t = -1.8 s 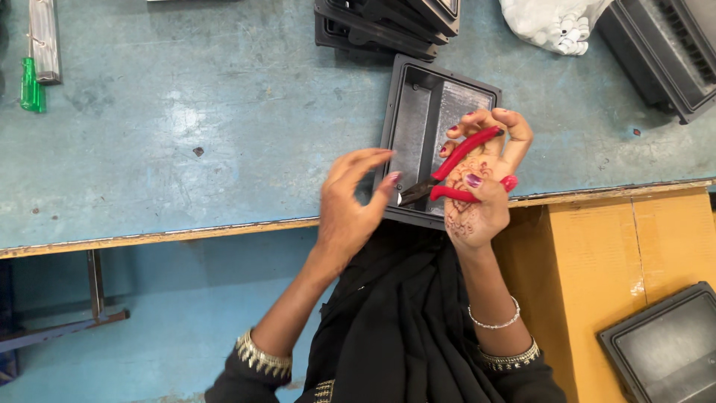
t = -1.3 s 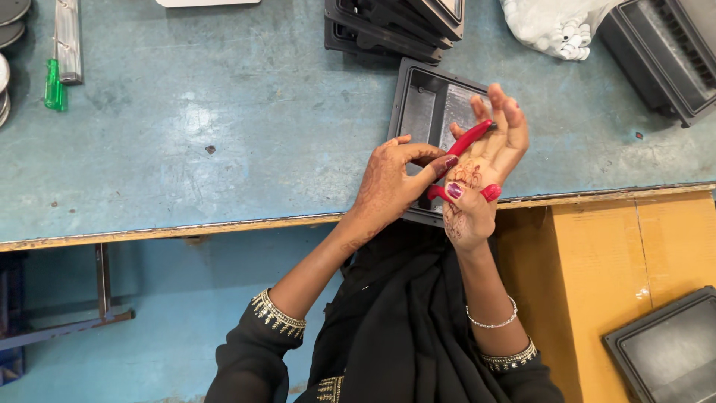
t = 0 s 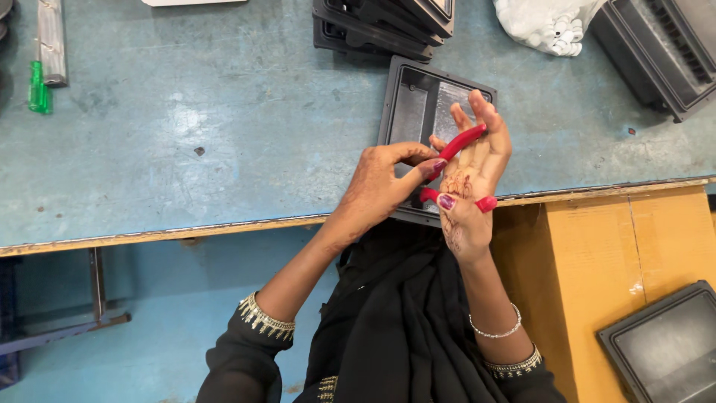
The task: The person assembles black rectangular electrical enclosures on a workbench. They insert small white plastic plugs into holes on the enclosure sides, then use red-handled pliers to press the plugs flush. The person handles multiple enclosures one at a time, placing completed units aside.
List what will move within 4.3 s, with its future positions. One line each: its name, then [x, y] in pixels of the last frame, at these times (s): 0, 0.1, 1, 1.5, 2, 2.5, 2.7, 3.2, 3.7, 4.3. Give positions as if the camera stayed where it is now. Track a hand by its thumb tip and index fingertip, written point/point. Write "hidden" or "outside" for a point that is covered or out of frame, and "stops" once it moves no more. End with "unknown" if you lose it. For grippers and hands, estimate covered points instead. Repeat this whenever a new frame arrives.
red-handled pliers: [434, 182] [432, 180] [433, 159] [422, 155] [409, 145] [414, 138] [414, 136] [420, 153] [413, 173] [409, 158]
left hand: [437, 162]/[434, 153] [419, 156]/[414, 142] [382, 208]/[368, 197] [383, 210]/[370, 199] stops
right hand: [444, 196]/[490, 114] [447, 195]/[489, 114] [462, 177]/[491, 146] [449, 165]/[474, 138] [438, 131]/[456, 124] [434, 104]/[437, 92] [429, 93]/[433, 80] [444, 131]/[447, 101] [420, 178]/[451, 154] [420, 149]/[443, 137]

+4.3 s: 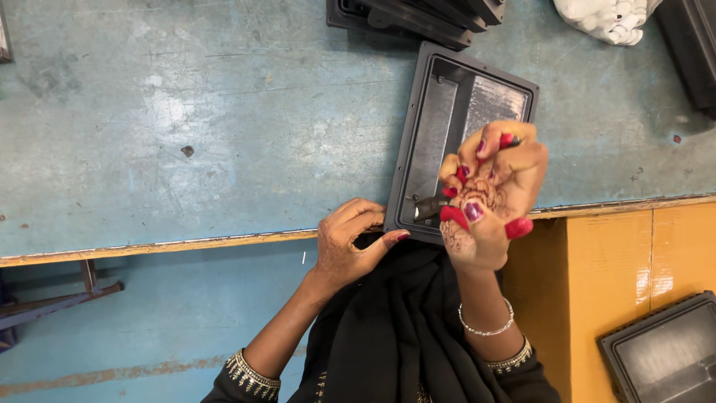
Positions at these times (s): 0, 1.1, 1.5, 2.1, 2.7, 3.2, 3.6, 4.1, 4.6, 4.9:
red-handled pliers: [451, 204] [468, 202] [467, 217] [473, 215] [471, 206] [454, 206] [467, 208] [454, 208] [444, 217] [460, 206]
right hand: [469, 201]/[494, 180] [506, 185]/[525, 153] [506, 229]/[529, 193] [518, 231]/[545, 182] [525, 215]/[568, 142] [488, 218]/[531, 144] [520, 222]/[573, 146] [484, 223]/[533, 155] [457, 249]/[500, 191] [501, 219]/[539, 164]

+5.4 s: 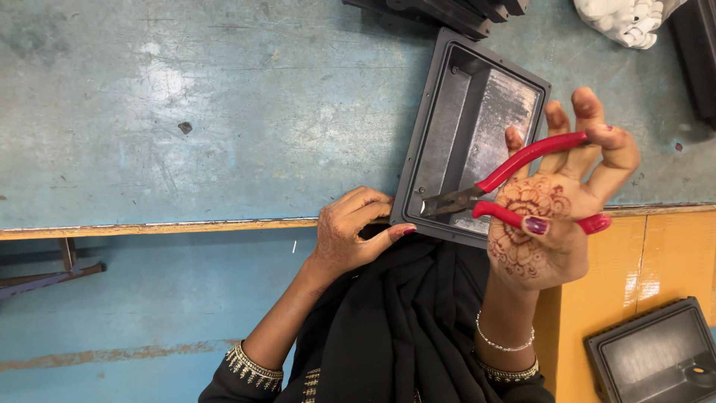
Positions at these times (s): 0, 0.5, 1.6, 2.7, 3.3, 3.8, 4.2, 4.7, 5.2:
black rectangular enclosure: [471, 142] [472, 140] [473, 139] [475, 149] [463, 182] [398, 140] [428, 149] [447, 165] [455, 165]
red-handled pliers: [486, 197] [477, 203] [469, 208] [475, 202] [558, 309] outside outside [671, 192] [709, 197]
left hand: [413, 231]/[391, 214] [414, 229]/[391, 213] [414, 232]/[395, 214] [410, 234]/[388, 216] [375, 222]/[377, 207] [334, 190]/[342, 172] [354, 205]/[358, 184] [372, 217]/[370, 195] [383, 227]/[381, 206]
right hand: [539, 210]/[600, 144] [518, 222]/[557, 171] [494, 236]/[540, 204] [499, 190]/[526, 153] [519, 246]/[520, 219] [711, 246]/[712, 246] outside [692, 186]/[700, 188] [694, 176]/[707, 175]

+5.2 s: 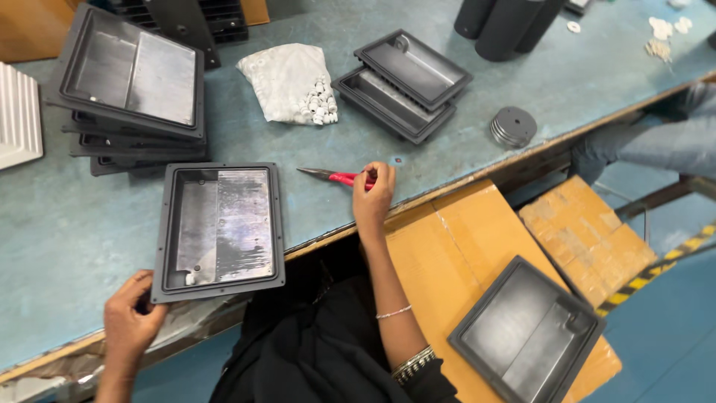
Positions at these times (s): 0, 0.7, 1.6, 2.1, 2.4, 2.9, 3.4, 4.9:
black rectangular enclosure: [220, 229] [220, 221] [221, 237] [232, 234] [236, 238] [249, 232] [234, 263] outside
red-handled pliers: [341, 178] [325, 172] [323, 198] stops
left hand: [167, 294]/[161, 278] [170, 291]/[167, 276] [233, 279]/[225, 259] [252, 270]/[240, 257] [253, 276]/[238, 265] [185, 278]/[207, 258] [214, 304]/[217, 272] outside
right hand: [364, 172]/[368, 168] [333, 189]/[348, 175] [314, 256]/[303, 264] [319, 260]/[306, 265] [319, 260]/[307, 268] [323, 255]/[315, 263] [305, 281]/[296, 286] [2, 242]/[29, 202]

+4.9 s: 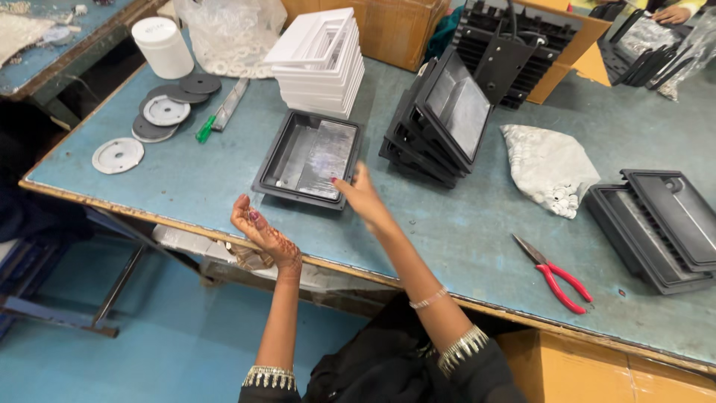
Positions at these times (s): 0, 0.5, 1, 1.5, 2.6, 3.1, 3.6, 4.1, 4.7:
black rectangular enclosure: [676, 218] [676, 218] [676, 218] [676, 218] [715, 198] [627, 229] [498, 250] [450, 252] [440, 245]
left hand: [253, 212]/[244, 198] [338, 243]/[312, 225] [422, 358]/[423, 330] [424, 371]/[426, 369] [330, 328]/[318, 306] [490, 271]/[477, 215] [462, 257]/[434, 233] [437, 267]/[439, 272] [463, 308]/[455, 276]
right hand: [333, 177]/[349, 160] [414, 378]/[431, 350] [524, 394]/[514, 372] [591, 377]/[583, 355] outside [681, 180]/[696, 138] [668, 217]/[686, 187] [482, 303]/[498, 280] [494, 247]/[491, 261]

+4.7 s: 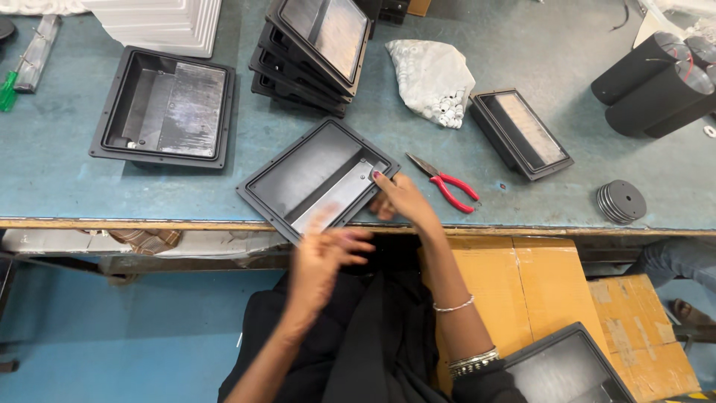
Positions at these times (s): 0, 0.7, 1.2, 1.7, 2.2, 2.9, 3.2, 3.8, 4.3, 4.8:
white plastic plug: hidden hidden hidden hidden [427, 130] [385, 220] [384, 223] [457, 126] hidden hidden
plastic bag of white plugs: [432, 79] [416, 82] [416, 82] [421, 84] [424, 78] [424, 78] [424, 78] [424, 78] [420, 80] [418, 83]
left hand: [345, 238]/[337, 209] [211, 189]/[196, 179] [211, 193]/[202, 184] [217, 192]/[212, 185] [215, 191]/[215, 186] [381, 225]/[385, 209] [379, 227]/[384, 213] [200, 185]/[202, 181] [217, 193]/[216, 190] [217, 194]/[215, 191]
right hand: [378, 173]/[379, 188] [442, 92]/[442, 90] [436, 92]/[439, 87] [440, 97]/[444, 95] [434, 140]/[437, 129] [392, 232]/[398, 214] [395, 232]/[394, 213] [463, 130]/[464, 127] [446, 92]/[448, 90] [434, 93]/[440, 88]

